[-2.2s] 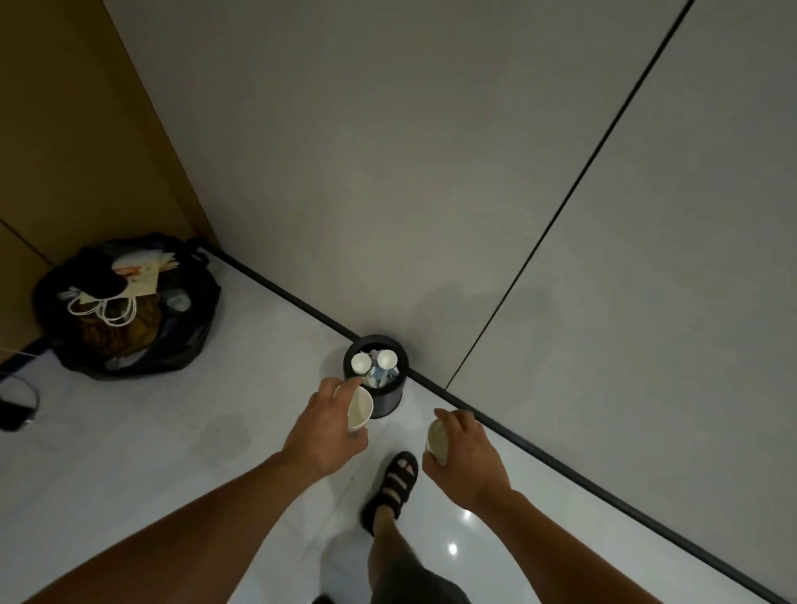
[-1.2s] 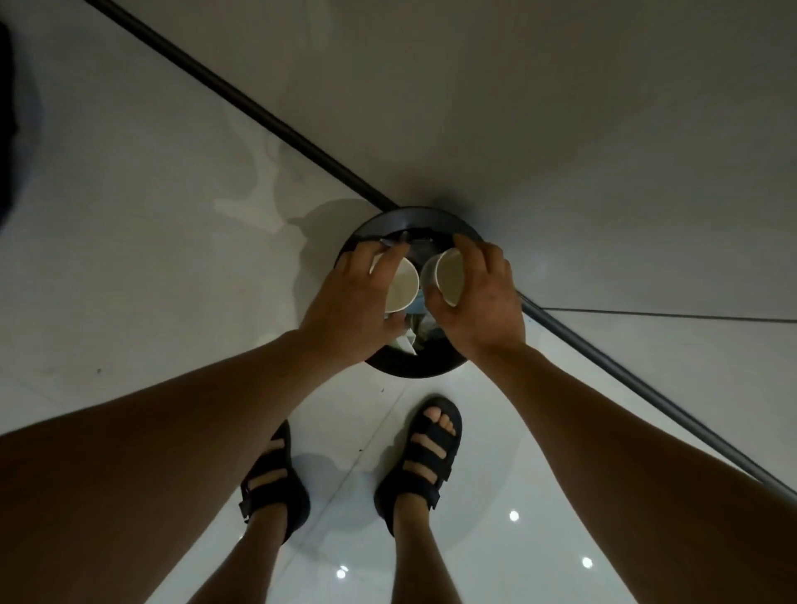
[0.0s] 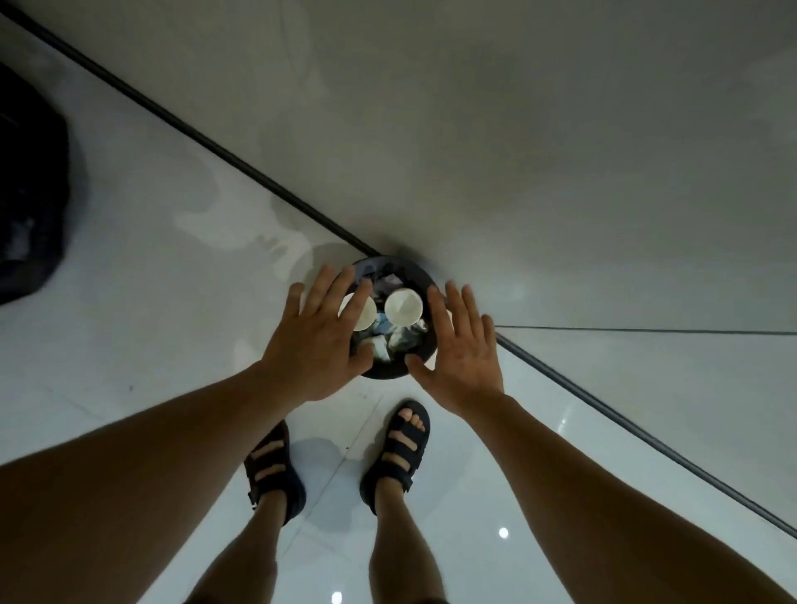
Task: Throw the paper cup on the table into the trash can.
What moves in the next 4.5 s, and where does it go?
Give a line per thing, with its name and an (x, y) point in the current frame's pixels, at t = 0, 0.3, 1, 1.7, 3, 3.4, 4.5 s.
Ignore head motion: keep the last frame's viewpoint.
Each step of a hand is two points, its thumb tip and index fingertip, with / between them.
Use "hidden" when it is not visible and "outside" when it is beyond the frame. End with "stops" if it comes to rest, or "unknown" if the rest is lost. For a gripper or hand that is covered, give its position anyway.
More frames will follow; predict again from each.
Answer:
left hand: (374, 344)/(364, 280) (433, 417)/(435, 290) unknown
right hand: (405, 352)/(434, 288) (470, 439)/(542, 342) unknown

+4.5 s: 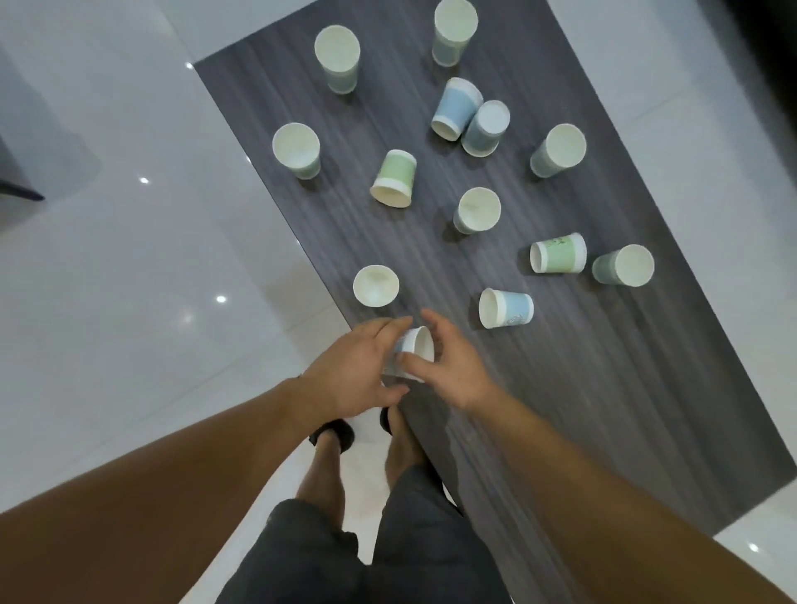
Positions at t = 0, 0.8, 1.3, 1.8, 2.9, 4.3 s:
white paper cup: (412, 350) (380, 334) (274, 382) outside outside outside
blue-banded paper cup: (506, 308) (480, 320) (360, 374) outside outside outside
left hand: (408, 385)/(409, 316) (391, 361)/(377, 299) (295, 426)/(248, 341) outside outside outside
right hand: (397, 358)/(420, 310) (483, 333)/(478, 294) (361, 403)/(348, 343) outside outside outside

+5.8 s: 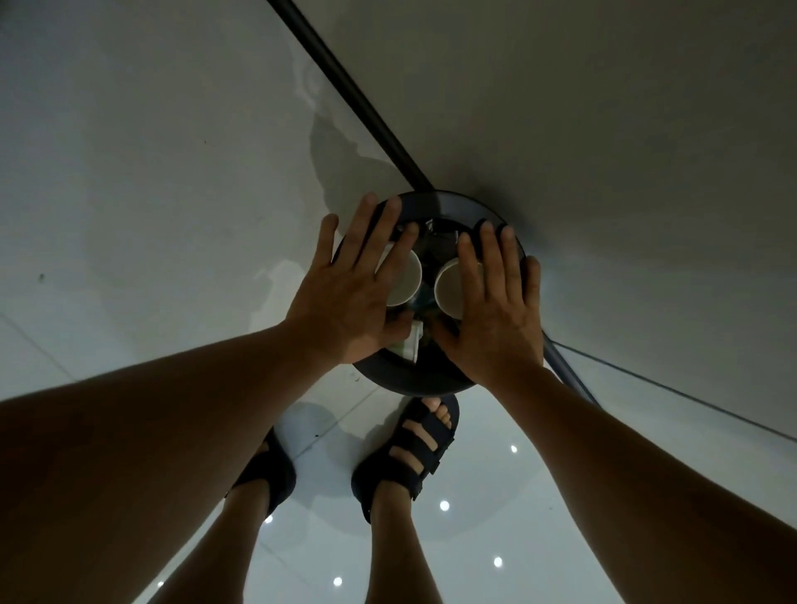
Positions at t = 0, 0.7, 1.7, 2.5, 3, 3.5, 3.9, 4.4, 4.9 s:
left hand: (417, 313)/(405, 225) (600, 499)/(527, 110) unknown
right hand: (427, 314)/(470, 236) (674, 559)/outside unknown

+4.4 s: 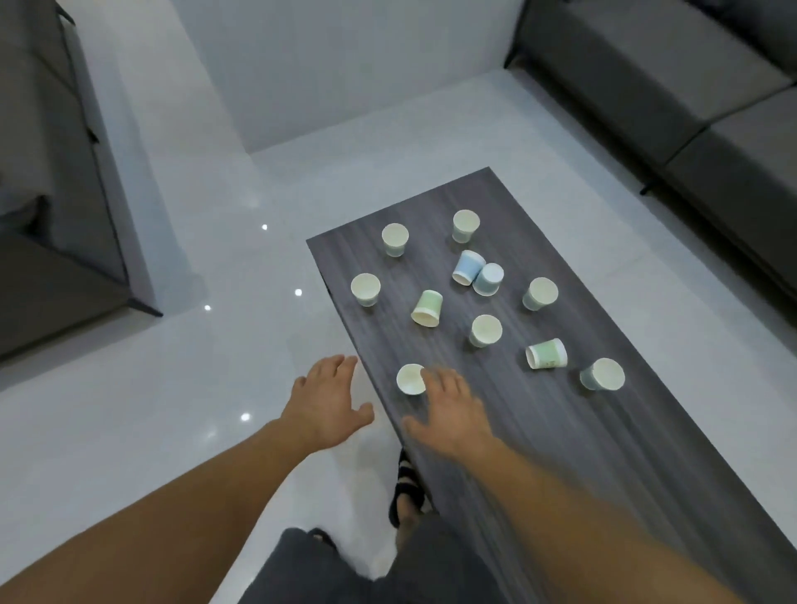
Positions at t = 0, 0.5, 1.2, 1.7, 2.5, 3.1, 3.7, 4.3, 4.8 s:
white paper cup with pale band: (411, 380) (406, 386) (410, 364) (372, 376) outside hidden hidden hidden hidden
white paper cup with pale blue band: (484, 331) (484, 331) (482, 332) (430, 377) outside outside hidden hidden hidden
left hand: (374, 400)/(353, 349) (373, 406)/(361, 366) (420, 379)/(409, 345) (384, 394)/(365, 354) outside unknown
right hand: (403, 416)/(426, 369) (404, 396)/(402, 364) (467, 344)/(483, 311) (429, 381)/(427, 353) outside outside unknown

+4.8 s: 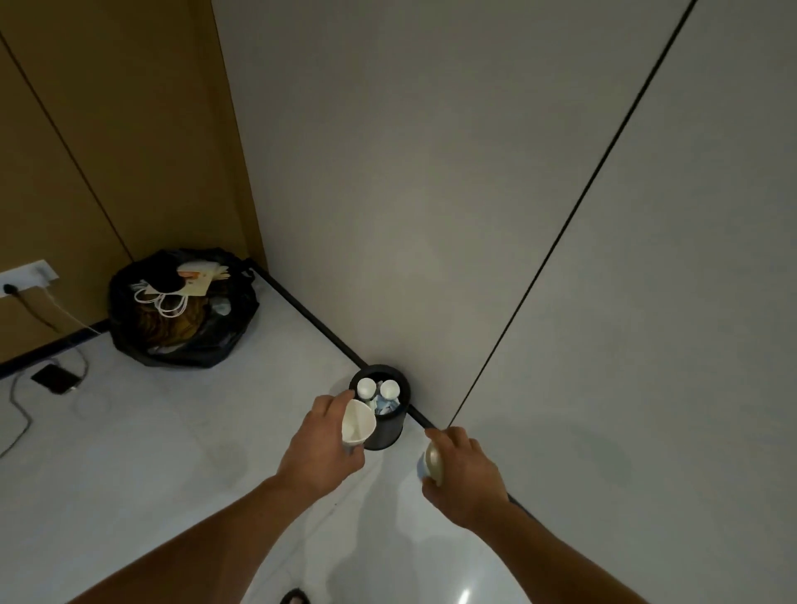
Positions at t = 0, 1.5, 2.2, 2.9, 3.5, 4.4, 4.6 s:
white paper cup with pale band: (357, 422) (370, 379) (370, 379) hidden hidden hidden hidden
white paper cup with pale blue band: (431, 462) (389, 392) (389, 392) (389, 392) hidden hidden hidden
left hand: (365, 447)/(352, 390) (373, 398)/(371, 372) (372, 391)/(369, 369) (387, 304)/(390, 284) (507, 451)/(541, 420) unknown
right hand: (420, 477)/(426, 425) (383, 396)/(389, 375) (379, 390)/(384, 364) (409, 319)/(437, 304) (500, 500)/(572, 536) unknown

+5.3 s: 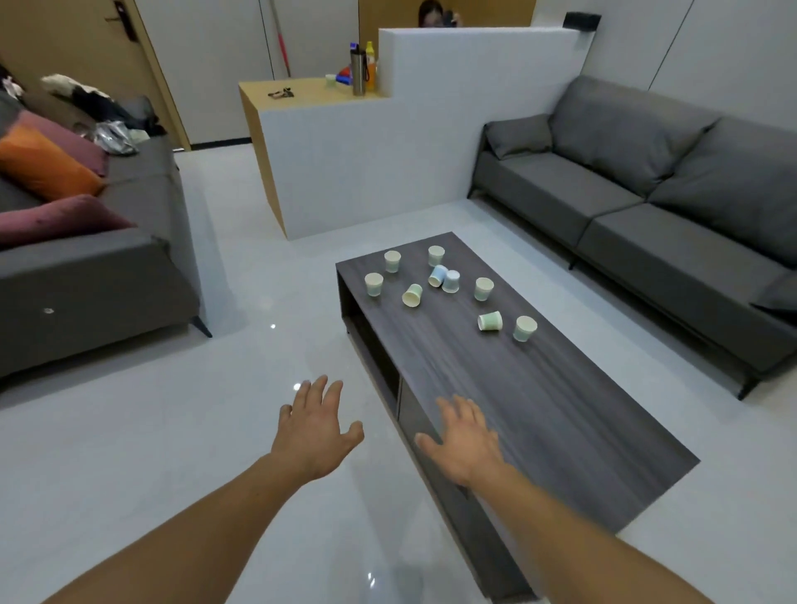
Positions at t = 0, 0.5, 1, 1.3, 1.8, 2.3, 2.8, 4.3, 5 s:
green-banded paper cup: (489, 321) (489, 321) (489, 321) (489, 321) (486, 321) (463, 295) (444, 307) (174, 377) hidden
white paper cup with pale blue band: (524, 329) (524, 329) (524, 329) (524, 329) (524, 329) (524, 329) (504, 334) (236, 336) outside
left hand: (358, 416)/(335, 375) (387, 297)/(377, 271) (431, 275)/(427, 256) (447, 280)/(444, 265) (464, 309)/(461, 298) (462, 306)/(463, 292) (446, 313)/(444, 300) (201, 379)/(142, 372) unknown
right hand: (419, 432)/(443, 395) (438, 330)/(463, 316) (475, 295)/(495, 295) (482, 295)/(499, 300) (486, 315)/(498, 321) (465, 291)/(474, 290) (500, 331)/(508, 327) (241, 344)/(210, 324) outside

